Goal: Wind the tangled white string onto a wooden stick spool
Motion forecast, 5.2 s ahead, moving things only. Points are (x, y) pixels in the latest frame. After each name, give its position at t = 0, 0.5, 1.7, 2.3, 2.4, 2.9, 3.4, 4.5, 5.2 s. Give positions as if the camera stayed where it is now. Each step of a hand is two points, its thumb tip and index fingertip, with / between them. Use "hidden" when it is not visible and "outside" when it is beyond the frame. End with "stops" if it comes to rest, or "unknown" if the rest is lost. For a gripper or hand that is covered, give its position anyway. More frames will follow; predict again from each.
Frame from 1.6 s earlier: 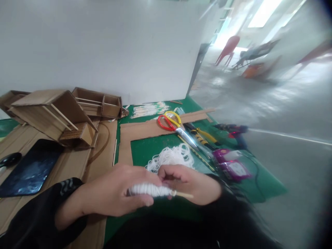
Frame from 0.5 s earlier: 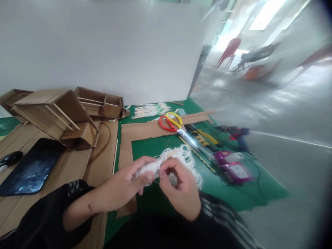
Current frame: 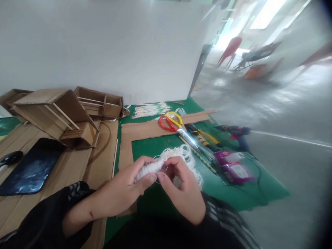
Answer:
stick spool wound with white string: (149, 170) (151, 177) (160, 151) (161, 151) (161, 150) (161, 155) (158, 155) (164, 154) (165, 154)
tangled white string: (179, 159) (175, 169) (177, 172) (171, 172) (167, 174) (157, 180) (156, 182) (158, 183) (156, 188)
left hand: (154, 174)/(155, 165) (158, 185)/(154, 171) (157, 156)/(157, 147) (159, 155)/(154, 155) (159, 156)/(155, 154) (159, 159)/(152, 158) (157, 159)/(156, 149) (156, 172)/(155, 172) (153, 171)/(148, 171)
right hand: (161, 172)/(164, 168) (179, 170)/(175, 165) (207, 162)/(202, 178) (198, 171)/(195, 178) (198, 173)/(197, 186) (198, 178)/(192, 185) (191, 171)/(187, 172) (160, 164)/(162, 161) (160, 171)/(159, 159)

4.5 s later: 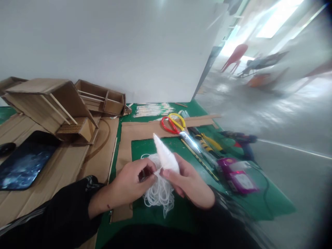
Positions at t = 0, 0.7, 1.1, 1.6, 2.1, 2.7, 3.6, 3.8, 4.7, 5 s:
tangled white string: (158, 189) (156, 194) (155, 193) (157, 191) (158, 194) (159, 194) (160, 193) (160, 193) (160, 194) (159, 197)
left hand: (156, 176)/(155, 176) (153, 176)/(148, 175) (154, 169)/(149, 168) (154, 171)/(148, 178) (154, 169)/(152, 178) (156, 176)/(156, 184) (151, 183)/(159, 186) (152, 183)/(160, 187) (151, 182)/(155, 174) (154, 176)/(155, 172)
right hand: (162, 169)/(163, 165) (161, 176)/(160, 162) (162, 173)/(162, 159) (160, 173)/(162, 165) (158, 178)/(159, 166) (158, 175)/(157, 162) (159, 174)/(161, 166) (159, 173)/(159, 165) (161, 177)/(160, 165) (161, 178)/(160, 166)

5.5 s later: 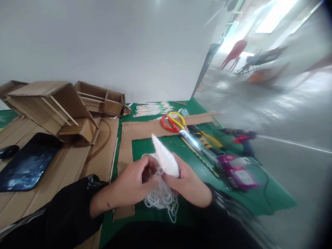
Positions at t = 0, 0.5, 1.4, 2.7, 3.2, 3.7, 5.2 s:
stick spool wound with white string: (166, 158) (167, 157) (178, 150) (172, 153) (175, 151) (165, 161) (166, 145)
tangled white string: (161, 194) (157, 194) (158, 187) (157, 188) (156, 191) (156, 199) (158, 156)
left hand: (157, 176)/(157, 171) (151, 175)/(152, 170) (151, 175)/(155, 167) (154, 171)/(152, 172) (150, 160)/(149, 171) (160, 190)/(155, 171) unknown
right hand: (162, 174)/(160, 162) (165, 175)/(162, 162) (169, 164)/(172, 160) (163, 169)/(168, 162) (166, 166)/(168, 158) (155, 177)/(158, 161) (169, 154)/(170, 141)

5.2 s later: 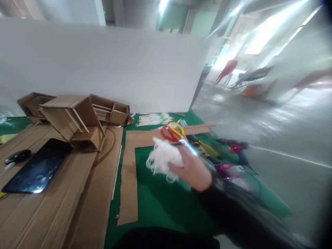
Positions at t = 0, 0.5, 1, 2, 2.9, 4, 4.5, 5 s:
stick spool wound with white string: (169, 151) (159, 107) (167, 111) stops
tangled white string: (161, 162) (155, 111) (166, 114) stops
cardboard model with wooden rods: (74, 122) (74, 122) (74, 122) (100, 162) (150, 192) (145, 206) (150, 201) (159, 173)
right hand: (170, 161)/(171, 149) (164, 108)/(165, 105) (170, 110)/(171, 103) (174, 153)/(171, 146) (174, 150)/(176, 160) (165, 163)/(170, 174) (172, 158)/(172, 167) (184, 147)/(184, 151)

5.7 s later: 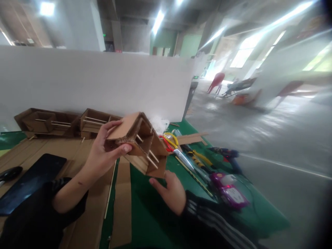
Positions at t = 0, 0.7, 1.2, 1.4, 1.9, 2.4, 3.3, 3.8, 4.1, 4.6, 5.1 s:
cardboard model with wooden rods: (139, 144) (145, 155) (159, 156) (161, 154) (154, 151) (153, 150) (150, 150) (153, 152) (155, 152) (158, 152) (158, 151)
blue hot glue gun: (228, 155) (228, 155) (228, 155) (228, 155) (228, 155) (228, 155) (228, 155) (236, 157) (243, 159) (167, 208) (157, 200)
left hand: (131, 144)/(122, 123) (134, 151)/(135, 134) (146, 157)/(153, 133) (145, 157)/(148, 134) (145, 185)/(150, 176) (150, 179)/(157, 170) (147, 176)/(150, 178) (147, 180)/(154, 173) (148, 181)/(155, 172) (147, 183)/(153, 169) (147, 182)/(152, 169)
right hand: (151, 177)/(156, 180) (151, 190)/(160, 199) (161, 177)/(159, 176) (162, 180)/(158, 175) (159, 184)/(156, 175) (160, 184)/(155, 177) (235, 167)/(242, 169) unknown

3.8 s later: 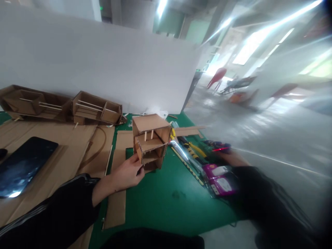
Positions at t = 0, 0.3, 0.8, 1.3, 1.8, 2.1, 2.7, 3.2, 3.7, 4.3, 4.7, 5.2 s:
blue hot glue gun: (234, 150) (242, 151) (163, 194) (152, 187) (153, 186) stops

